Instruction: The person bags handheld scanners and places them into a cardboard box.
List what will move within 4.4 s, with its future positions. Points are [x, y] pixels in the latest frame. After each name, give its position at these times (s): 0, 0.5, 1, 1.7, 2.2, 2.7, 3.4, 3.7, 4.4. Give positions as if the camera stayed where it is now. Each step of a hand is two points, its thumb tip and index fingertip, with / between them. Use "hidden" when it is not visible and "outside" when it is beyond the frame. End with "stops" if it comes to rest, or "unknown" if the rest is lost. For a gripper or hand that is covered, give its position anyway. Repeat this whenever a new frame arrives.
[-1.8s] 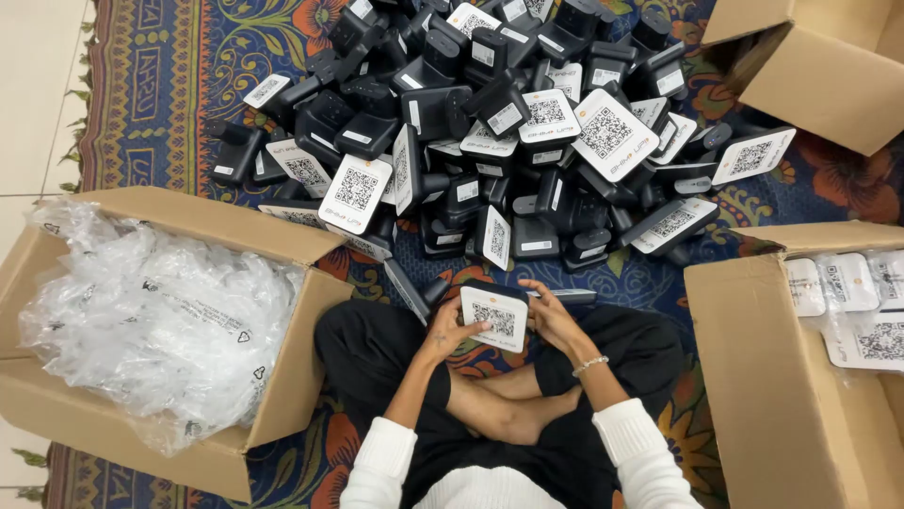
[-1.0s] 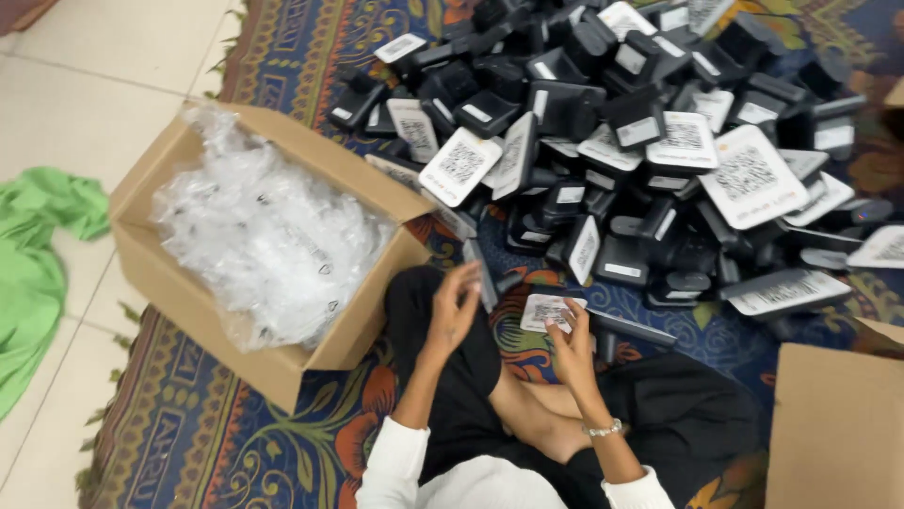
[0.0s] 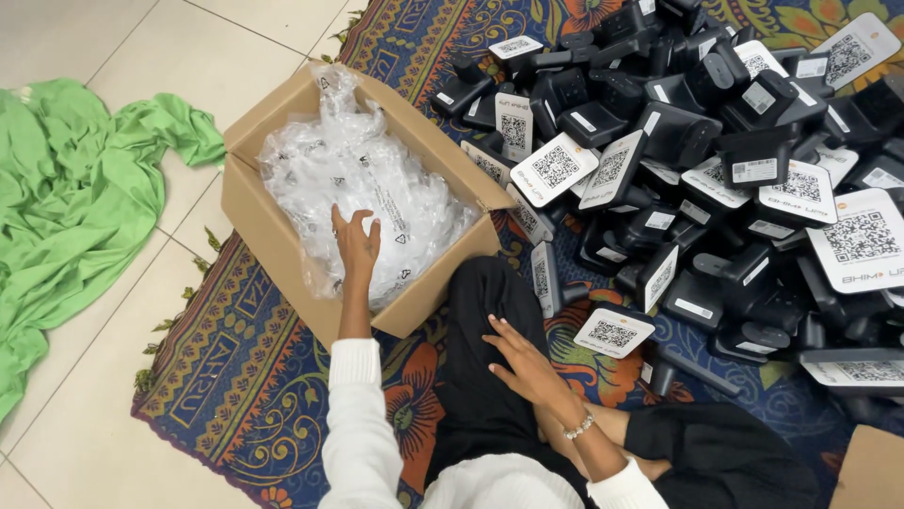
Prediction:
clear plastic bag: hidden [416, 213] [585, 276] [644, 317] [643, 340] [614, 379] [609, 384] [600, 373] [609, 363]
left hand: [376, 221]/[368, 212] [437, 219]/[423, 201] [562, 302]/[561, 252] [677, 423]/[662, 367] [620, 348]/[616, 347] [613, 327]/[601, 332] [618, 327]/[620, 324] [621, 328]/[618, 324] [627, 307]/[626, 289]
right hand: [492, 368]/[485, 337] [511, 347]/[505, 320] [667, 319]/[656, 311] [749, 353]/[740, 343] [733, 362]/[723, 361] [744, 389]/[740, 413] [732, 400]/[762, 390] [705, 386]/[708, 375] [708, 371]/[713, 355]

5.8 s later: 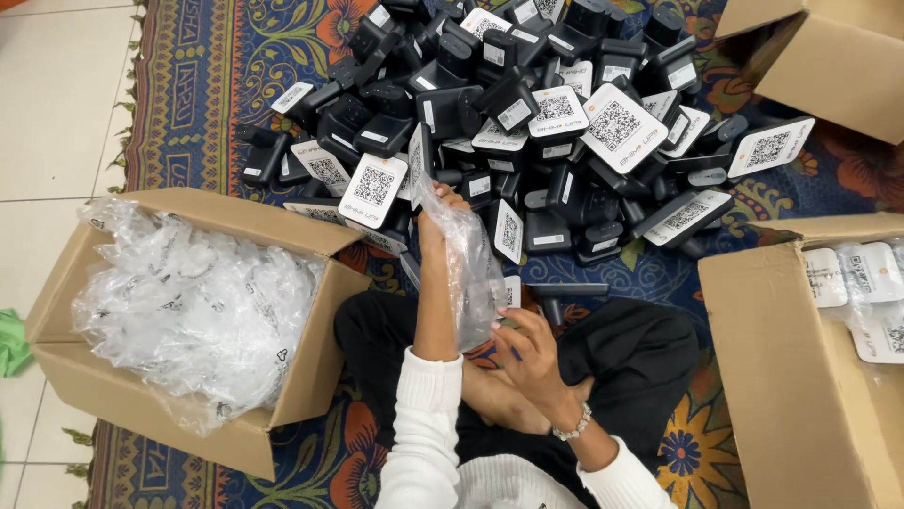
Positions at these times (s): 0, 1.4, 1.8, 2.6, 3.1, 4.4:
clear plastic bag: [463, 266] [505, 280] [514, 274] [490, 251] [441, 299] [515, 260]
left hand: [436, 188]/[435, 185] [407, 229]/[413, 231] [416, 240]/[421, 240] [430, 258]/[427, 245] [435, 254]/[434, 235] [455, 214]/[453, 203]
right hand: [494, 336]/[500, 325] [622, 280]/[631, 278] [618, 243]/[630, 243] [570, 259]/[541, 269] [523, 314]/[522, 305] [585, 306]/[585, 305]

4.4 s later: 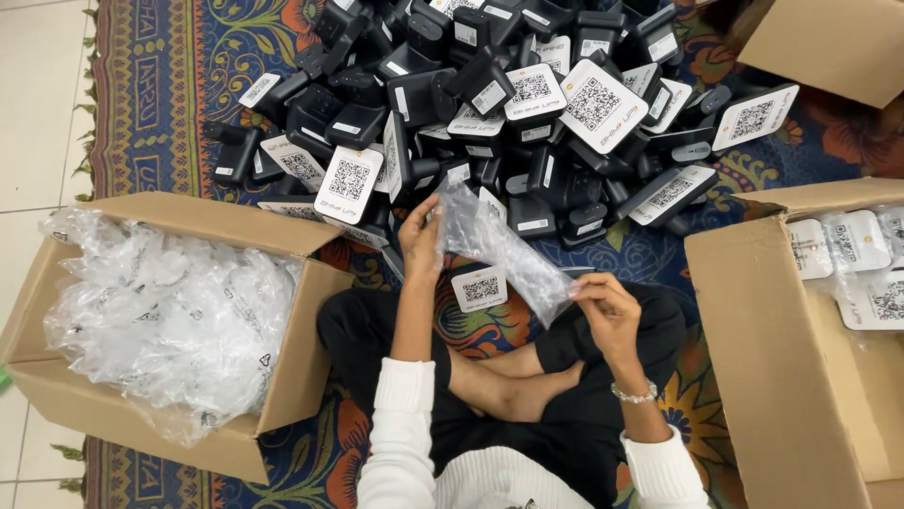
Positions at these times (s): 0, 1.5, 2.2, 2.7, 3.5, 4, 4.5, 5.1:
clear plastic bag: [503, 252] [486, 269] [465, 299] [445, 310] [406, 306] [350, 352] [383, 279] [429, 258]
left hand: [439, 208]/[437, 196] [429, 268]/[423, 239] [414, 277]/[419, 264] [372, 272]/[384, 269] [337, 268]/[344, 255] [337, 293]/[345, 278] [394, 232]/[396, 214] [415, 202]/[412, 192]
right hand: [576, 294]/[575, 294] [553, 305]/[565, 260] [496, 352]/[491, 291] [519, 350]/[497, 334] [468, 390]/[462, 324] [479, 348]/[472, 333] [471, 350]/[466, 334] [466, 340]/[470, 317]

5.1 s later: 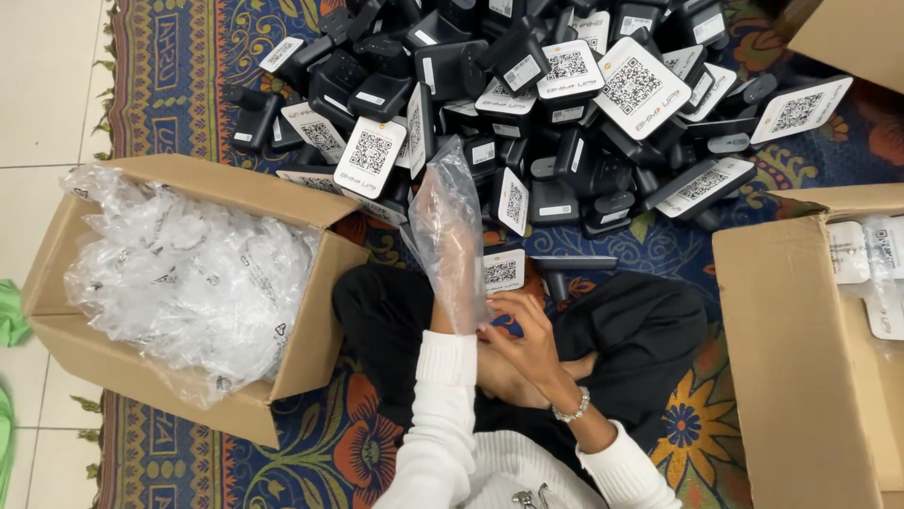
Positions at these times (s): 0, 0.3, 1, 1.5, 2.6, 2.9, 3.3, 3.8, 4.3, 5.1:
clear plastic bag: [451, 240] [446, 264] [424, 256] [426, 265] [444, 278] [413, 272] [408, 288] [426, 245] [413, 305] [403, 281]
left hand: [439, 181]/[436, 170] [404, 199]/[392, 184] [376, 304]/[362, 280] [383, 315]/[368, 291] [411, 251]/[411, 222] [520, 257]/[535, 249] [526, 257]/[534, 251] [532, 260]/[541, 253] [513, 267]/[506, 250] [496, 295]/[499, 285]
right hand: [484, 327]/[490, 304] [516, 280]/[518, 273] [533, 204]/[513, 224] [491, 231]/[497, 203] [505, 242]/[499, 226] [513, 258]/[510, 205] [513, 262]/[534, 197] [520, 268]/[551, 203] [508, 274]/[547, 212] [507, 268]/[504, 245]

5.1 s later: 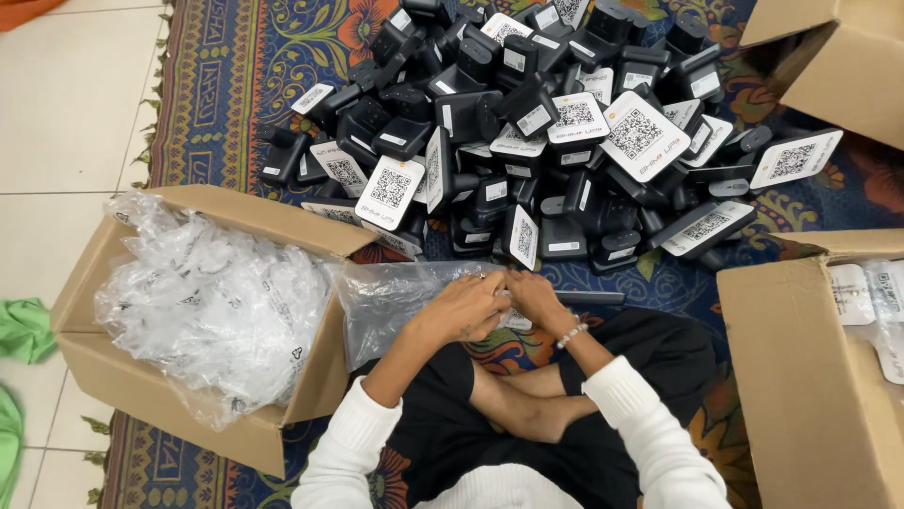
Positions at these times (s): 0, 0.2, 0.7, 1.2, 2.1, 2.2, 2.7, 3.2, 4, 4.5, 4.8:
black scanner with white QR code face: [514, 311] [549, 294] [575, 330] [561, 338] [539, 325] [524, 319] [526, 315] [564, 311] [542, 314] [538, 305] [538, 304]
clear plastic bag: [410, 304] [407, 306] [423, 302] [437, 314] [455, 313] [468, 313] [460, 280] [517, 270] [493, 283] [528, 272] [531, 269]
left hand: [499, 319]/[502, 309] [496, 325]/[500, 313] [522, 339]/[523, 328] [524, 349]/[523, 340] [510, 332]/[516, 325] [533, 344]/[534, 337] [565, 349]/[571, 329] [578, 407]/[588, 399] [516, 357]/[508, 346] [555, 384]/[546, 353] [550, 375]/[562, 347]
right hand: [510, 295]/[507, 272] [572, 291]/[583, 280] [586, 310]/[573, 301] [577, 319]/[555, 304] [547, 332]/[562, 311] [545, 328]/[561, 311] [560, 350]/[555, 334] [582, 344]/[559, 329] [562, 346]/[549, 324] [551, 350]/[542, 332] [558, 349]/[541, 342]

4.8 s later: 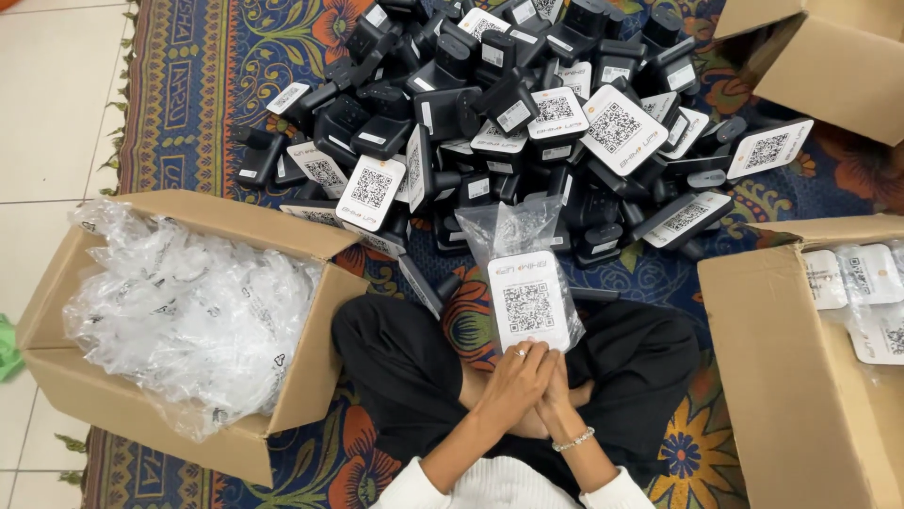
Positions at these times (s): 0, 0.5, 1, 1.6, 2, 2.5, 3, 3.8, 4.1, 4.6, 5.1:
black scanner with white QR code face: [528, 304] [532, 300] [518, 304] [515, 305] [515, 305] [508, 308] [507, 301] [509, 308] stops
clear plastic bag: [520, 269] [519, 277] [512, 313] [511, 323] [510, 329] [505, 331] [508, 329] [511, 322] [514, 313] stops
left hand: [543, 375]/[554, 347] [543, 388]/[557, 368] [538, 408]/[554, 382] [529, 403]/[541, 388] [522, 401]/[534, 391] [504, 331]/[512, 324] [488, 342]/[509, 326] [477, 347]/[475, 330] [478, 322]/[484, 319] [473, 309]/[499, 281] [489, 306]/[486, 299]
right hand: [549, 348]/[532, 341] [537, 337]/[533, 328] [522, 336]/[516, 327] [516, 332]/[510, 326] [520, 328]/[509, 321] [514, 307]/[505, 303] [530, 332]/[523, 316] [545, 336]/[547, 324] [543, 307]/[554, 302] [539, 326]/[521, 308] [522, 333]/[534, 316]

